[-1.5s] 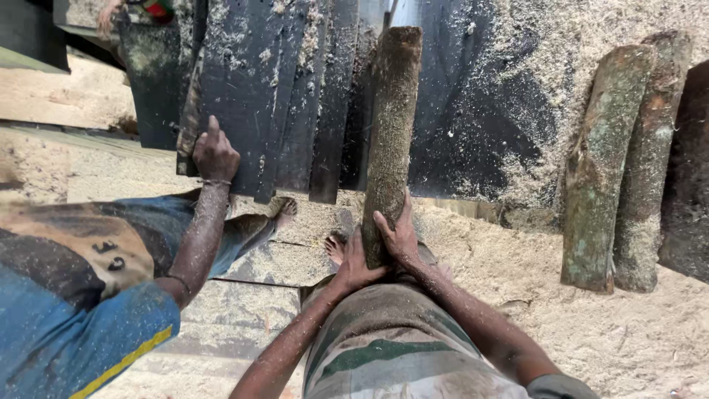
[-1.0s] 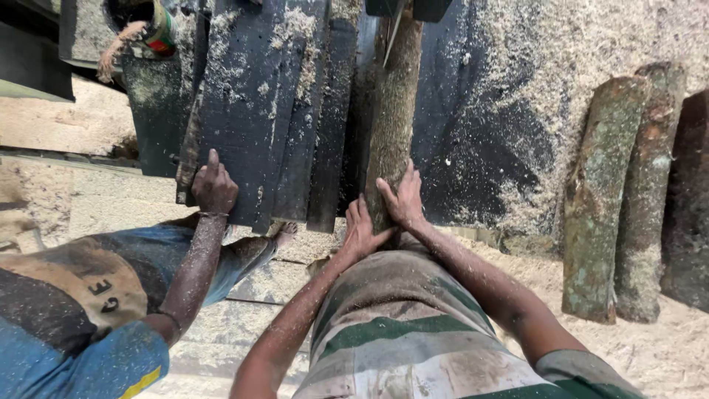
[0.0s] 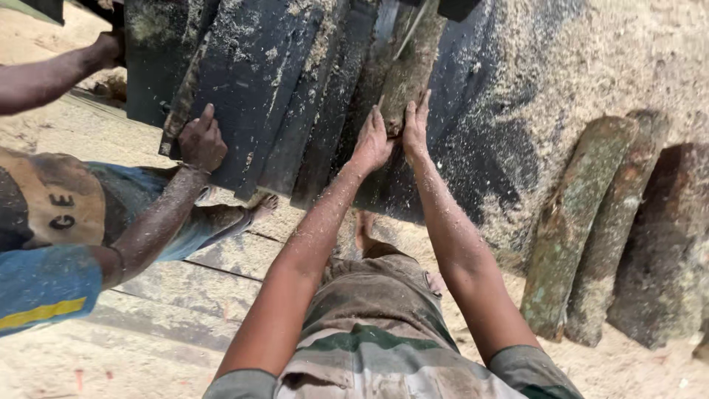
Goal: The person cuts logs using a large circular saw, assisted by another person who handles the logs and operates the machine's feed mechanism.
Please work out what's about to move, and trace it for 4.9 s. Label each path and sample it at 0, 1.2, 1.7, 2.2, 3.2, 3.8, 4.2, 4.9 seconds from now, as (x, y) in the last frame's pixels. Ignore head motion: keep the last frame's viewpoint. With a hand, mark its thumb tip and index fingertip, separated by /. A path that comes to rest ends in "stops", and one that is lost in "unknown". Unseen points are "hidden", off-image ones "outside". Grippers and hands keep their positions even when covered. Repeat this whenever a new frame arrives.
brown bark-covered log: (412, 61) (434, 49) (392, 200) (331, 185) (351, 93) (361, 49) hidden hidden
greenish slightly curved log: (574, 225) (574, 225) (574, 225) (574, 225) (574, 225) (574, 225) (574, 225) (528, 221)
left hand: (395, 141)/(371, 103) (319, 281)/(316, 268) (344, 306)/(330, 273) (306, 308)/(289, 281) (329, 221)/(309, 187) (325, 123)/(319, 108) (331, 234)/(332, 219) (367, 286)/(363, 275)
right hand: (410, 101)/(430, 88) (443, 167)/(453, 153) (356, 230)/(413, 211) (290, 242)/(341, 218) (319, 169)/(365, 153) (375, 165)/(387, 149) (414, 275)/(445, 258) (554, 356)/(515, 329)

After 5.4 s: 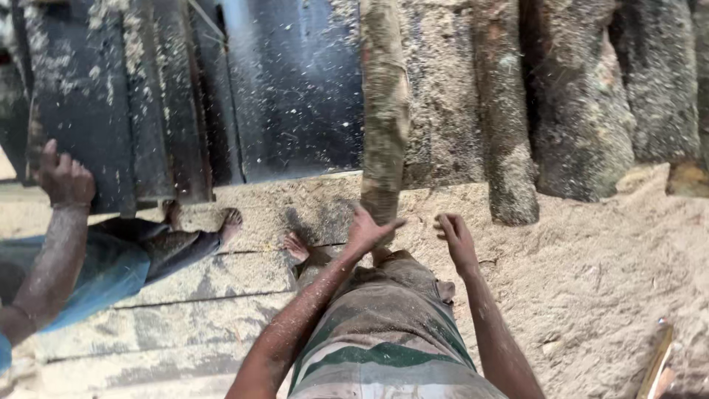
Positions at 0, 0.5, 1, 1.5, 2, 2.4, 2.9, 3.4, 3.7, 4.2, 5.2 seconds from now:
greenish slightly curved log: (383, 105) (327, 131) (275, 167) (258, 133) (255, 99) (258, 80) (264, 69) (252, 36) (263, 46) outside (304, 64)
left hand: (401, 220)/(357, 206) (338, 241)/(327, 225) (293, 284)/(293, 266) (285, 250)/(279, 235) (293, 208)/(271, 197) (298, 180)/(268, 173) (290, 140)/(257, 138) (273, 92)/(239, 104) (258, 178)/(247, 176) (232, 251)/(234, 252) (233, 251)/(237, 250)
right hand: (442, 217)/(439, 216) (309, 216)/(346, 178) (283, 256)/(311, 209) (252, 224)/(284, 188) (244, 176)/(279, 139) (244, 147)/(272, 117) (239, 94)/(275, 73) (281, 81)/(284, 88) (269, 51)/(277, 50) outside (310, 101)/(345, 78)

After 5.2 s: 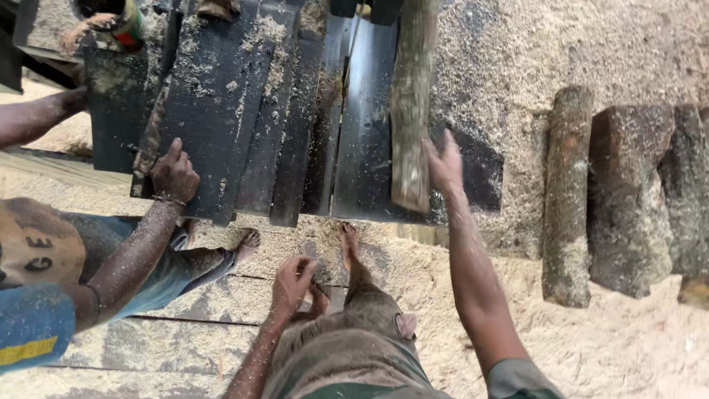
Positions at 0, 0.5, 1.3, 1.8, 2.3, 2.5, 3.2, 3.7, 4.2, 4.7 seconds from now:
greenish slightly curved log: (412, 105) (347, 200) (354, 142) (370, 118) (362, 80) (360, 73) (373, 94) (382, 109) (380, 186) (339, 204)
thin dark spacer strip: (241, 133) (241, 133) hidden hidden hidden hidden hidden (232, 147) (257, 168) (314, 192)
left hand: (312, 263)/(309, 262) (357, 314)/(338, 274) (365, 258)/(329, 218) (375, 186)/(341, 147) (366, 151)/(334, 127) (373, 146)/(332, 131) (296, 247)/(280, 243) (248, 237)/(214, 227) (259, 267)/(248, 252) (295, 252)/(288, 248)
right hand: (421, 141)/(451, 127) (325, 268)/(363, 231) (348, 222)/(355, 198) (353, 146)/(387, 127) (378, 126)/(381, 114) (379, 118)/(381, 105) (390, 48)/(390, 49) (413, 167)/(423, 159) (365, 208)/(402, 178) (314, 240)/(356, 210)

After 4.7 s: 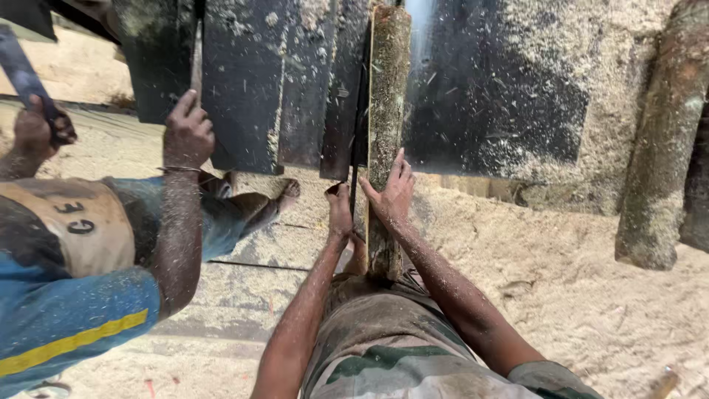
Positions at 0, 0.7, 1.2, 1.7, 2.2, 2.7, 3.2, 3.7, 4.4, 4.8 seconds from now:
greenish slightly curved log: (387, 144) (391, 89) (382, 47) (381, 24) (374, 4) hidden hidden hidden hidden hidden
slim brown log with orange patches: (668, 133) (668, 133) (668, 133) (668, 133) (668, 133) (668, 133) (668, 133) (629, 168) (547, 134) (471, 104)
thin dark spacer strip: (359, 133) hidden hidden hidden (345, 97) (353, 99) (285, 137) (280, 118) stops
left hand: (340, 193)/(331, 190) (400, 209)/(360, 166) (395, 146)/(355, 98) (361, 129)/(358, 108) (339, 191)/(334, 194) (341, 182)/(345, 186) (305, 243)/(310, 241) (256, 233)/(297, 230) (452, 227)/(426, 220) (445, 215)/(426, 201)
right hand: (360, 181)/(405, 151) (362, 153)/(404, 132) (367, 81)/(399, 69) (387, 110)/(391, 97) (406, 38)/(409, 31) (435, 189)/(442, 171) (449, 209)/(456, 196) (620, 181)/(661, 182) (547, 181)/(558, 171) (459, 184)/(462, 189)

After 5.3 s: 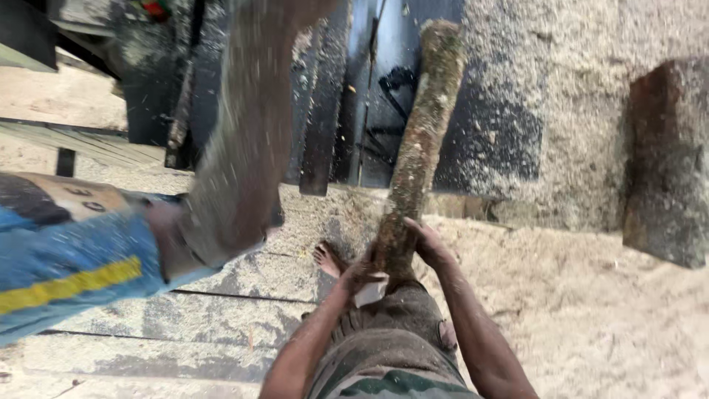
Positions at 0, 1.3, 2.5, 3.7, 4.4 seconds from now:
slim brown log with orange patches: (421, 150) (390, 148) (394, 86) (401, 39) hidden
left hand: (387, 273)/(379, 232) (385, 277)/(372, 252) (401, 184)/(364, 180) (384, 114)/(359, 118) (338, 252)/(335, 255)
right hand: (408, 218)/(396, 218) (366, 237)/(399, 216) (379, 141)/(405, 121) (419, 47)/(422, 40) outside

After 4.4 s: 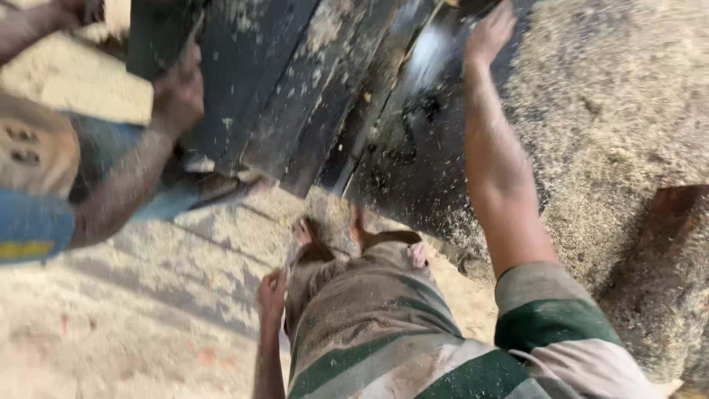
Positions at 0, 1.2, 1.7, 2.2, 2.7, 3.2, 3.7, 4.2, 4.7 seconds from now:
slim brown log with orange patches: hidden (378, 176) (355, 189) (380, 149) (411, 109) (414, 102) (420, 64) (433, 100) (448, 144)
thin dark spacer strip: (251, 117) (251, 117) (251, 117) (251, 117) (251, 117) (251, 117) (260, 106) (323, 216) (338, 134)
left hand: (281, 273)/(279, 270) (331, 318)/(330, 256) (318, 312)/(309, 259) (341, 272)/(323, 211) (389, 181)/(370, 122) (304, 214)/(283, 186) (224, 187)/(210, 177) (286, 298)/(286, 292) (314, 259)/(281, 229)
right hand: (483, 1)/outside (342, 228)/(390, 213) (333, 241)/(364, 225) (365, 202)/(390, 189) (415, 104)/(441, 95) (405, 142)/(426, 130) (447, 41)/(446, 39) (306, 238)/(315, 216) (366, 136)/(367, 122)

